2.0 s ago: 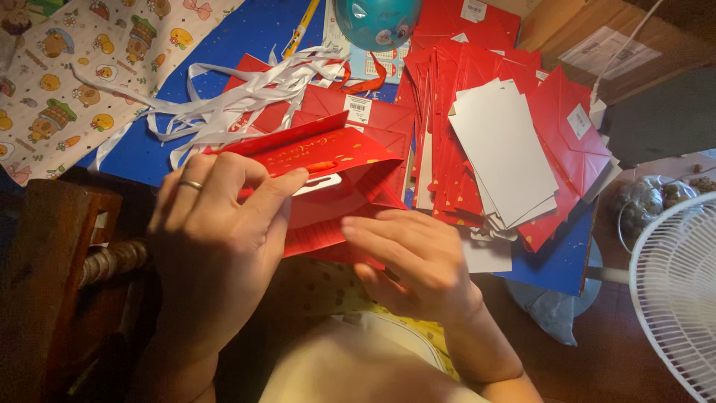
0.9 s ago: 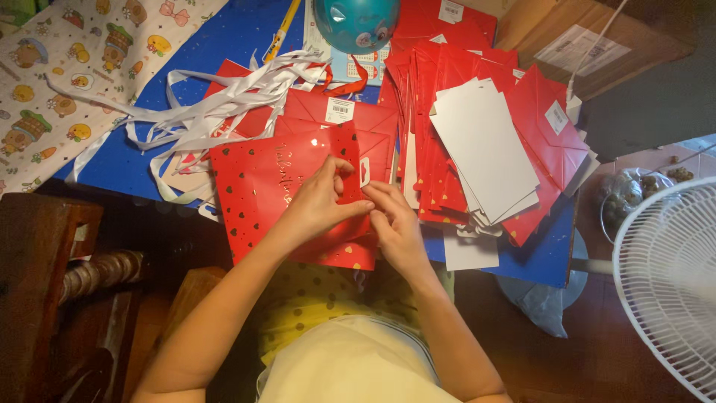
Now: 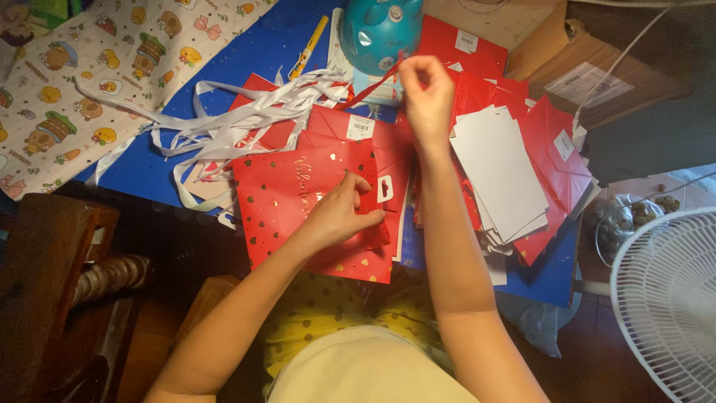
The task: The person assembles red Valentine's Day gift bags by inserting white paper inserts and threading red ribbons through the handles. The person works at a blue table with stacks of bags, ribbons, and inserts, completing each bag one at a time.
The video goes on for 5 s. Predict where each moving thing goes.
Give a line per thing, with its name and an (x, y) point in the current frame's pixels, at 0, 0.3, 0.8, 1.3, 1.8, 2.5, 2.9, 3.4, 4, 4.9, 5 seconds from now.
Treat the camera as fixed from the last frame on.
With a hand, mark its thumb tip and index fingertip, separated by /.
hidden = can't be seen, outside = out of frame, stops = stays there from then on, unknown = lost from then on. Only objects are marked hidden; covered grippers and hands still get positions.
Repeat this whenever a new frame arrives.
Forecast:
red Valentine's gift bag: (304, 201) (301, 202) (306, 201) (307, 202) (305, 202) (303, 203) (315, 208) (315, 207) (313, 206) (314, 210) (312, 214)
red ribbon: (375, 85) (544, 124) (404, 285) (388, 269) (368, 274) (345, 276) (356, 198) (349, 190) (347, 195) (357, 194) (363, 195)
left hand: (388, 215)/(366, 185) (383, 219)/(361, 191) (375, 224)/(357, 194) (370, 223)/(364, 197) (370, 223)/(362, 205) (367, 214)/(363, 210) (320, 175)/(310, 171) (297, 145)/(291, 145) (318, 154)/(321, 147) (311, 160)/(324, 149) (333, 174)/(340, 168)
right hand: (399, 46)/(398, 48) (640, 109)/(626, 98) (398, 224)/(401, 218) (383, 212)/(384, 206) (376, 212)/(376, 206) (381, 205)/(379, 200) (377, 212)/(381, 219) (376, 218)/(382, 224) (374, 203)/(388, 173) (368, 209)/(374, 209) (372, 203)/(378, 203)

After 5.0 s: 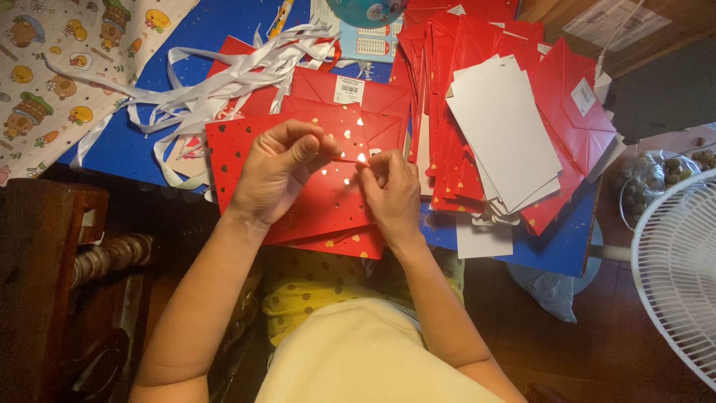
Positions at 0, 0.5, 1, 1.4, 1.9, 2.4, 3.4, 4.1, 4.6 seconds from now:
red Valentine's gift bag: (300, 185) (293, 180) (279, 174) (274, 186) (262, 187) (264, 188) (267, 190) (265, 181) (275, 175)
red ribbon: (347, 161) (337, 164) (333, 168) (325, 189) (317, 200) (310, 202) (295, 188) (316, 183) (350, 157)
left hand: (310, 138)/(319, 132) (316, 150)/(309, 146) (316, 140)/(303, 138) (306, 117)/(297, 120) (327, 156)/(330, 148) (324, 165)/(322, 158) (283, 139)/(308, 135) (298, 190)/(307, 151) (325, 193)/(305, 151)
right hand: (364, 169)/(371, 169) (355, 174)/(355, 167) (336, 186)/(347, 185) (340, 208)/(341, 202) (343, 197)/(343, 180) (346, 185)/(344, 170) (341, 169)/(343, 165) (343, 168)/(347, 164) (392, 146)/(391, 150)

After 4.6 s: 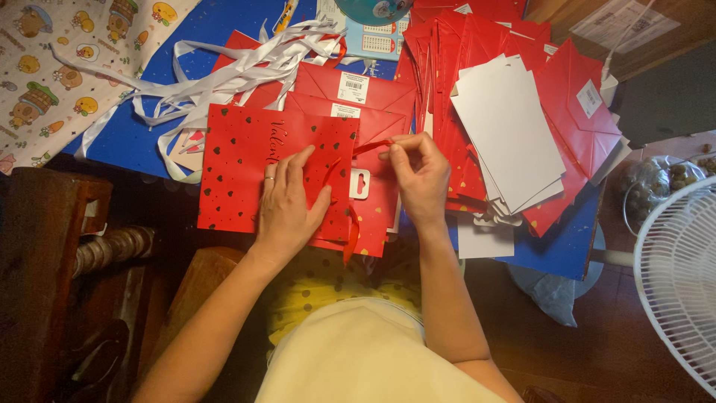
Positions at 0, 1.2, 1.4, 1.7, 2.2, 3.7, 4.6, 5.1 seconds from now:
red Valentine's gift bag: (277, 171) (283, 155) (287, 163) (283, 160) (312, 134) (541, 109) stops
red ribbon: (352, 154) (296, 161) (277, 150) (310, 160) (400, 182) hidden (527, 176) (527, 176)
stack of white paper inserts: (508, 132) (508, 132) (508, 132) (508, 132) (508, 132) (319, 80) (209, 86) (209, 86)
red Valentine's gift bag: (375, 179) (375, 179) (375, 179) (375, 179) (375, 179) (375, 179) (338, 165) (326, 133)
left hand: (327, 191)/(308, 147) (292, 192)/(275, 204) (271, 181)/(250, 197) (313, 193)/(302, 196) (372, 228)/(374, 216) (286, 49)/outside (313, 250)/(319, 179) (319, 183)/(328, 165)
right hand: (395, 145)/(394, 148) (320, 192)/(305, 188) (362, 187)/(337, 174) (363, 180)/(347, 159) (403, 197)/(401, 179) (491, 200)/(503, 161) (343, 250)/(345, 189) (361, 204)/(351, 188)

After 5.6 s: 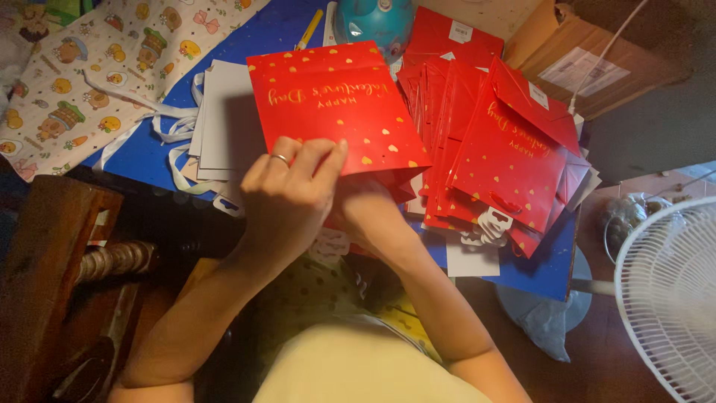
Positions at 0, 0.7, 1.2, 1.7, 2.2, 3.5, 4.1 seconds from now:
red Valentine's gift bag: (336, 112) (340, 129) (341, 132) (341, 132) (339, 134) (379, 96) (400, 136)
white paper insert: hidden hidden (238, 98) (229, 101) (222, 110) (389, 124) hidden
left hand: (325, 163)/(337, 142) (260, 134)/(215, 115) (271, 143)/(206, 98) (249, 150)/(183, 84) (197, 116)/(190, 87) (325, 96)/(326, 79) (381, 109)/(377, 104)
right hand: (335, 206)/(335, 198) (338, 191)/(329, 168) (337, 194)/(328, 169) (339, 197)/(331, 172) (337, 197)/(330, 173) (441, 139)/(436, 126) (360, 104)/(356, 98)

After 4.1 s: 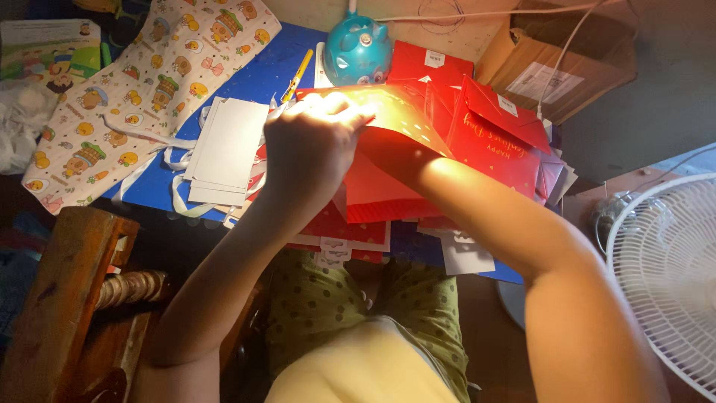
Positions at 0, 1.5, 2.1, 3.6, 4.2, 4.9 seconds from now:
red Valentine's gift bag: (386, 146) (349, 183) (340, 183) (334, 172) stops
red ribbon: hidden hidden hidden (355, 179) (370, 191) (379, 247)
left hand: (366, 121)/(363, 116) (301, 167)/(278, 117) (306, 158)/(313, 136) (350, 147)/(350, 142) (362, 232)/(350, 226) (321, 269)/(322, 260)
right hand: (349, 124)/(346, 120) (400, 144)/(404, 109) (376, 149)/(372, 120) (366, 189)/(356, 167) (377, 192)/(366, 194) (414, 197)/(399, 195)

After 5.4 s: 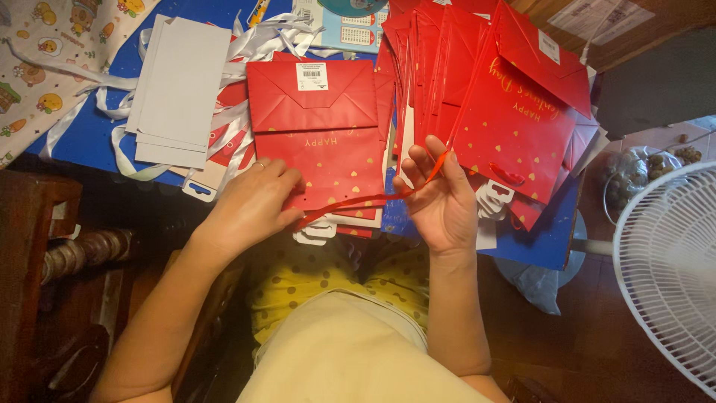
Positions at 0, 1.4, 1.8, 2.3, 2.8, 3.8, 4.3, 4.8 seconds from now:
red Valentine's gift bag: (318, 134) (306, 120) (307, 119) (309, 118) (312, 115) (295, 106) (285, 101) (284, 103)
red ribbon: (375, 199) (309, 216) (315, 168) (276, 138) (304, 136) (337, 181) (322, 211) (313, 140)
left hand: (295, 212)/(292, 190) (320, 172)/(321, 166) (306, 148)/(307, 145) (205, 91)/(204, 90) (276, 76)/(269, 75) (351, 139)/(352, 134) (346, 143)/(343, 141) (310, 82)/(337, 110)
right hand: (455, 157)/(433, 142) (325, 183)/(331, 179) (324, 183)/(339, 182) (329, 183)/(341, 185) (332, 191)/(330, 172) (360, 177)/(372, 150) (358, 145)/(350, 132) (349, 139)/(346, 141)

